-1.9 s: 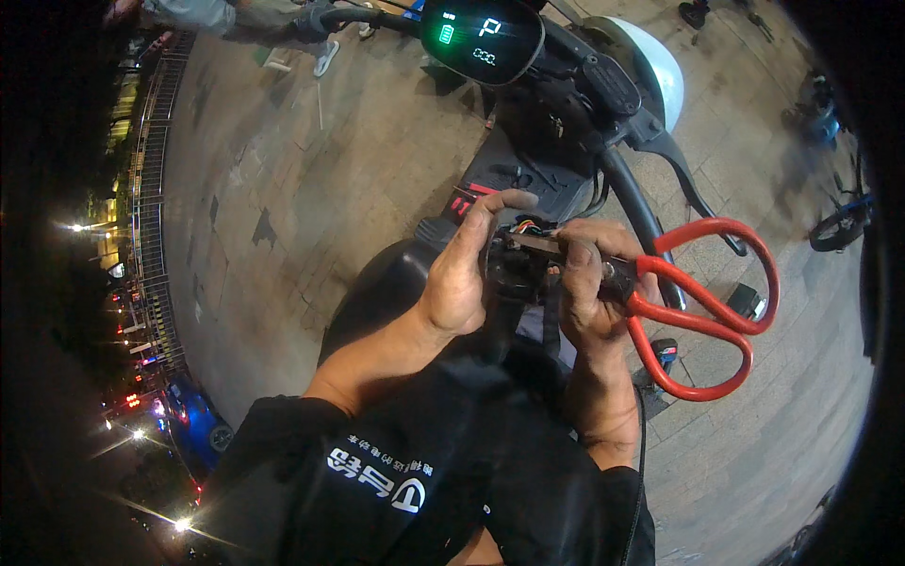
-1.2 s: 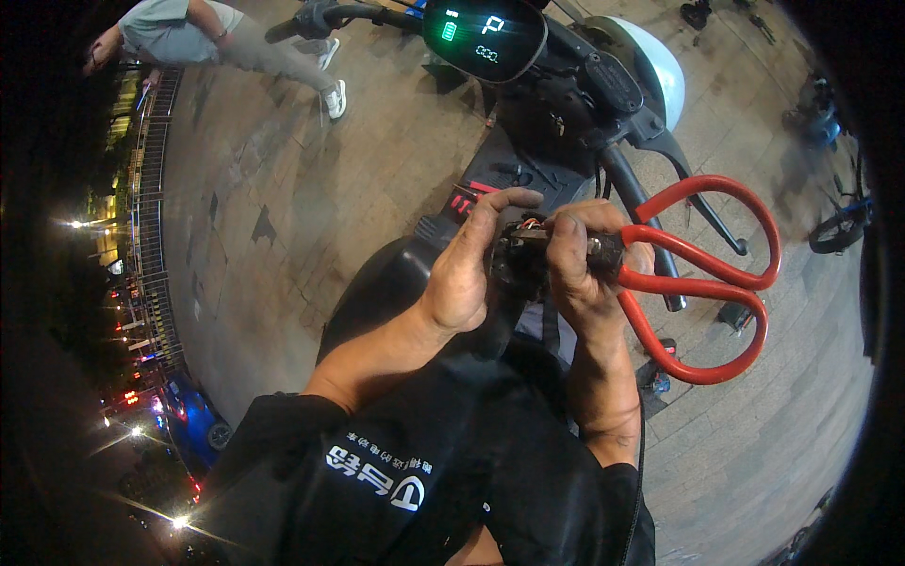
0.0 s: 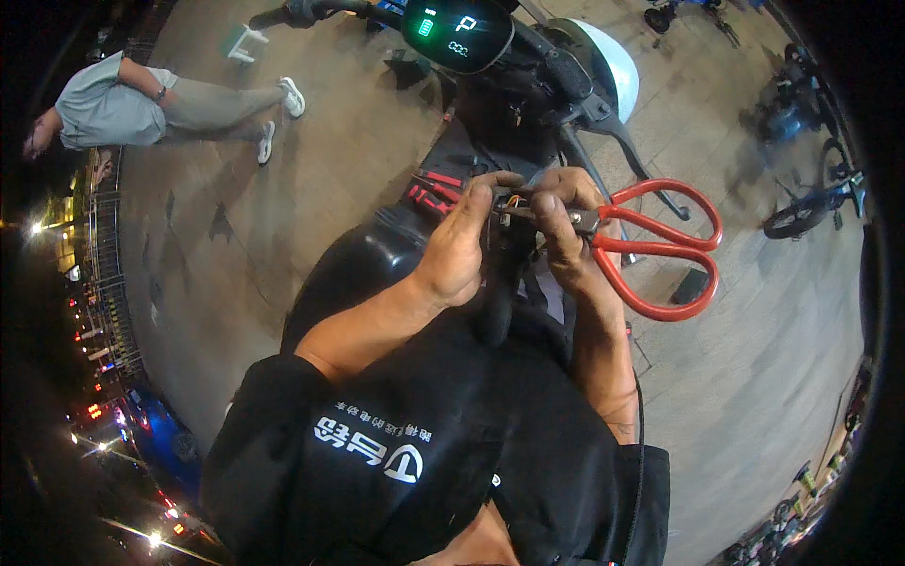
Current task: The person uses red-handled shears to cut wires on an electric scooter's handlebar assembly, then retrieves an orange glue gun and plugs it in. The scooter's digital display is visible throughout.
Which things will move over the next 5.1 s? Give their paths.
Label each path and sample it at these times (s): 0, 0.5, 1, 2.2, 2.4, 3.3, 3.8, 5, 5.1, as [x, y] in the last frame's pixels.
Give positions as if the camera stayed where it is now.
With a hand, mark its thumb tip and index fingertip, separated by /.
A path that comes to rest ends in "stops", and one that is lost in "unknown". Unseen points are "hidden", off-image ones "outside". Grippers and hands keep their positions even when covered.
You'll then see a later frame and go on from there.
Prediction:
red-handled shears: [615, 229] [618, 215] [615, 212] stops
black throttle grip with wired switch housing: [508, 252] [515, 261] [498, 270] [500, 253] [500, 254] [499, 254] [491, 249] [506, 253] [498, 250]
left hand: [476, 180]/[520, 180] [483, 193]/[535, 188] [465, 193]/[529, 191] [468, 215]/[528, 197] [466, 215]/[528, 196] [466, 200]/[528, 198] [455, 210]/[527, 194] [491, 160]/[536, 180] [507, 152]/[539, 162]
right hand: [538, 196]/[543, 198] [539, 191]/[537, 206] [539, 184]/[521, 199] [539, 179]/[518, 188] [539, 178]/[523, 192] [538, 179]/[527, 199] [527, 176]/[516, 194] [537, 185]/[532, 203] [536, 185]/[535, 206]

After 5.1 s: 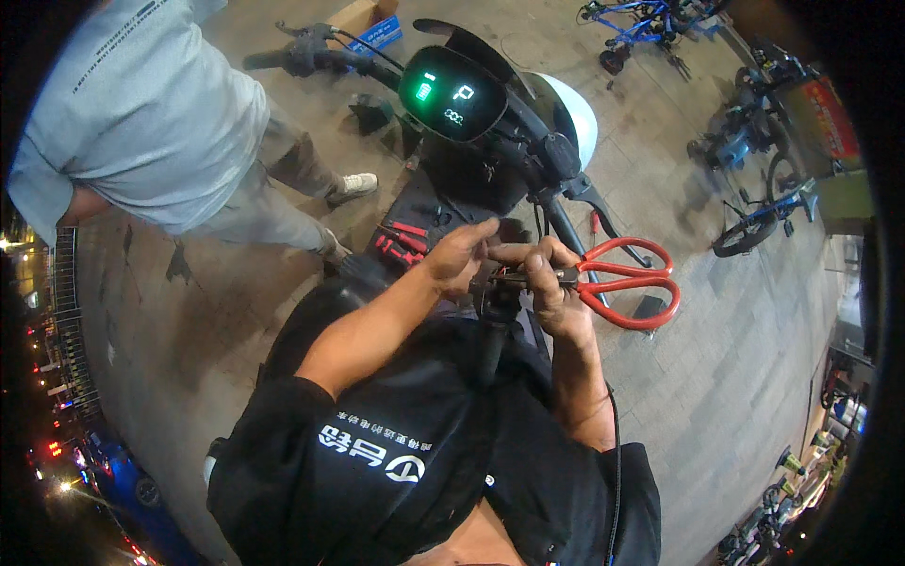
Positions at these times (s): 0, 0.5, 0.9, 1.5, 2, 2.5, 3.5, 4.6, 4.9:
black throttle grip with wired switch housing: [498, 311] [503, 308] [500, 310] [501, 316] [499, 328] [516, 322] [516, 318] [490, 326] [500, 320]
left hand: [494, 217]/[519, 224] [487, 345]/[511, 311] [499, 349]/[509, 327] [492, 347]/[514, 330] [494, 362]/[521, 349] [516, 359]/[527, 335] [287, 66]/[299, 6] [410, 176]/[415, 171] [462, 215]/[476, 220]
right hand: [531, 255]/[527, 271] [547, 252]/[536, 269] [546, 250]/[534, 267] [549, 252]/[538, 271] [558, 255]/[542, 274] [567, 255]/[548, 269] [539, 248]/[526, 271] [523, 261]/[514, 281] [538, 254]/[528, 277]

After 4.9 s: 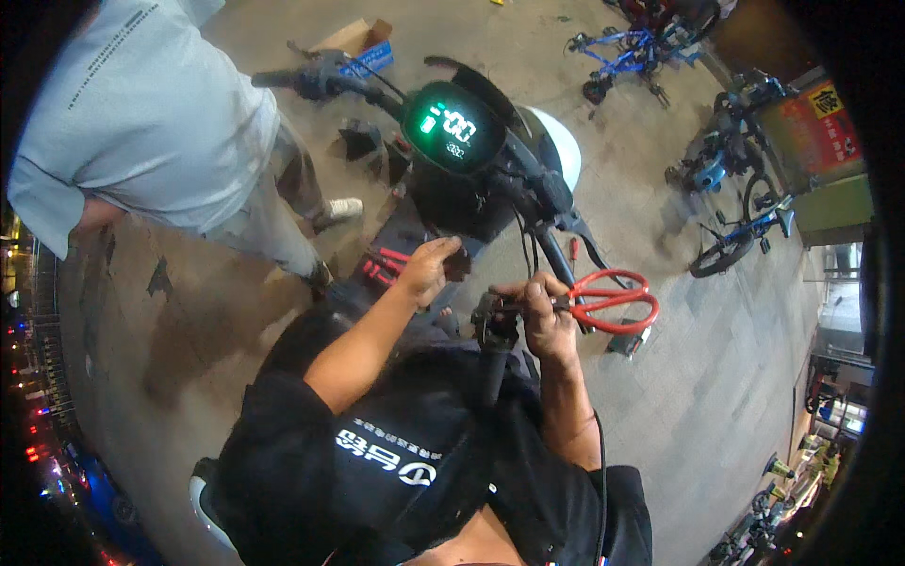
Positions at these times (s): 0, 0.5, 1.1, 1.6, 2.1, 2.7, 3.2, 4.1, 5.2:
left hand: [455, 243]/[468, 248] [385, 240]/[379, 219] [381, 101]/[371, 88] [302, 96]/[288, 83] [469, 287]/[500, 282] [464, 291]/[499, 288] [459, 285]/[499, 298] [460, 288]/[502, 296] [456, 308]/[501, 307]
right hand: [531, 280]/[520, 301] [518, 284]/[502, 298] [534, 283]/[525, 303] [529, 282]/[516, 297] [533, 274]/[516, 288] [526, 276]/[518, 291] [522, 277]/[512, 291] stops

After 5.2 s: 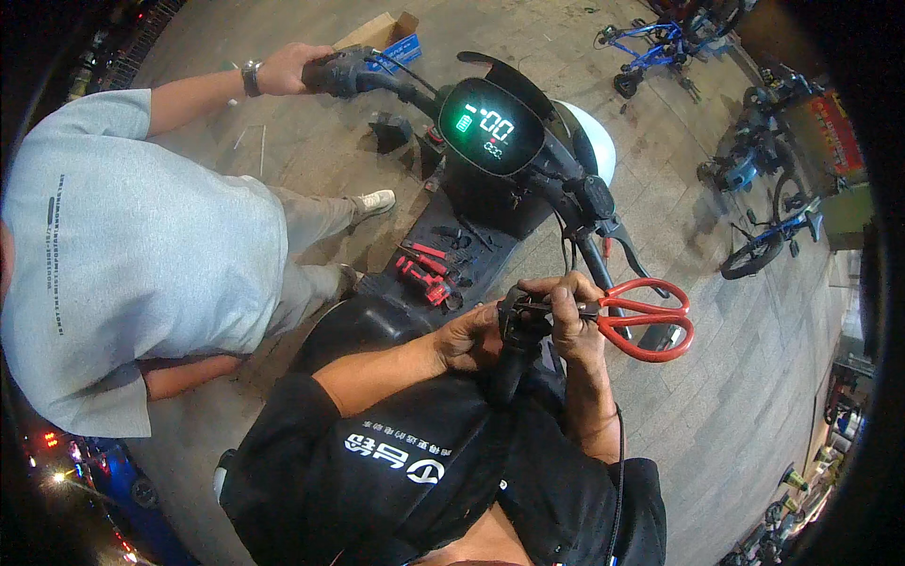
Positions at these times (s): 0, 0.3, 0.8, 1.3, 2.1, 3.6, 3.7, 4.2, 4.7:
left hand: [493, 311]/[538, 310] [491, 301]/[535, 308] [492, 289]/[532, 307] [485, 198]/[486, 181] [480, 153]/[482, 145] [529, 342]/[535, 273] [528, 342]/[533, 272] [525, 343]/[531, 273] [521, 351]/[527, 275]

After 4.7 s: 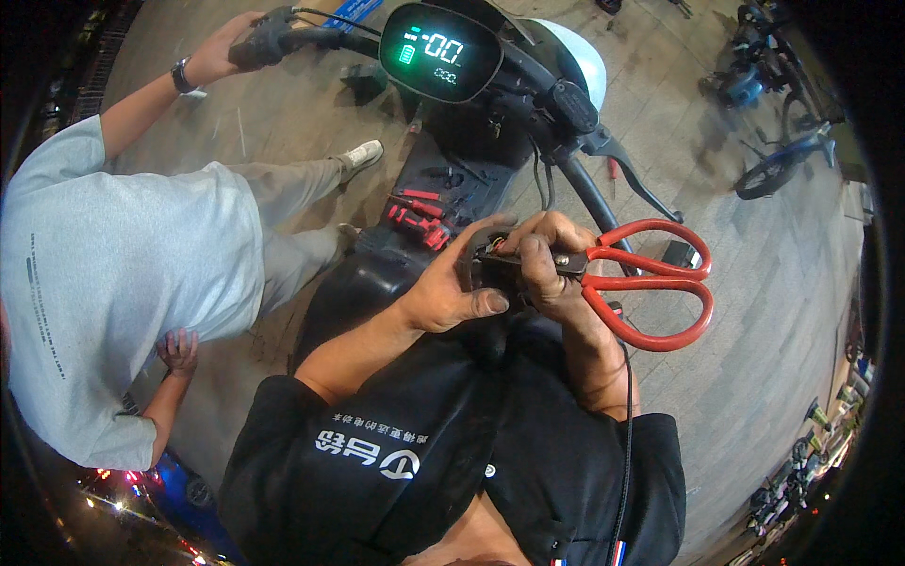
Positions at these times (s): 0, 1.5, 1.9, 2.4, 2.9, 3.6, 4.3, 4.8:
left hand: [505, 309]/[507, 215] [460, 237]/[503, 217] [455, 249]/[505, 217] [465, 233]/[507, 213] [470, 283]/[507, 213] unknown

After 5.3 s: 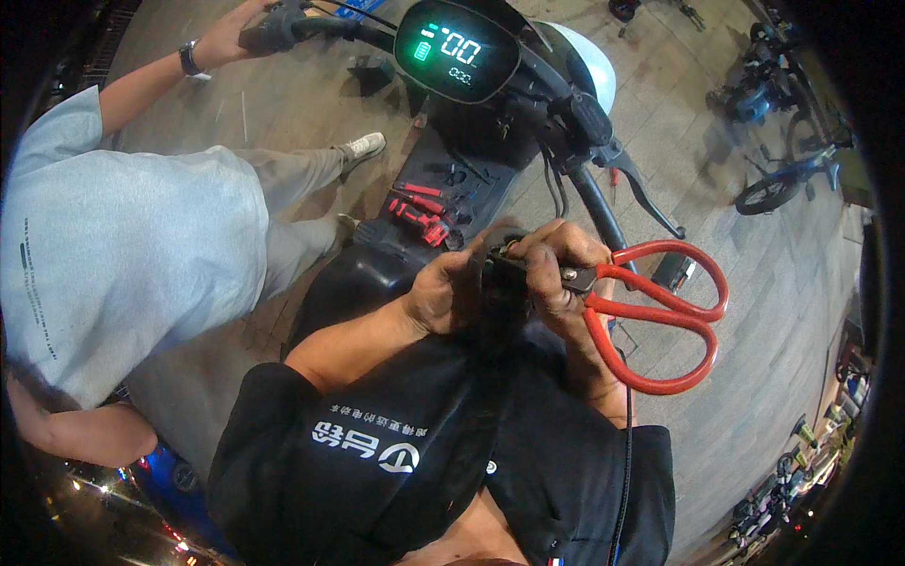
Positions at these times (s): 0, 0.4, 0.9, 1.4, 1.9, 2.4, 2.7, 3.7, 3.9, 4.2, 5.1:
left hand: [466, 259]/[514, 222] [461, 279]/[511, 232] [464, 261]/[512, 224] [465, 258]/[510, 225] [465, 250]/[510, 222] [468, 244]/[509, 221] [469, 243]/[508, 220] [467, 245]/[509, 220] [466, 246]/[510, 219] [462, 250]/[509, 221] [459, 257]/[509, 221]

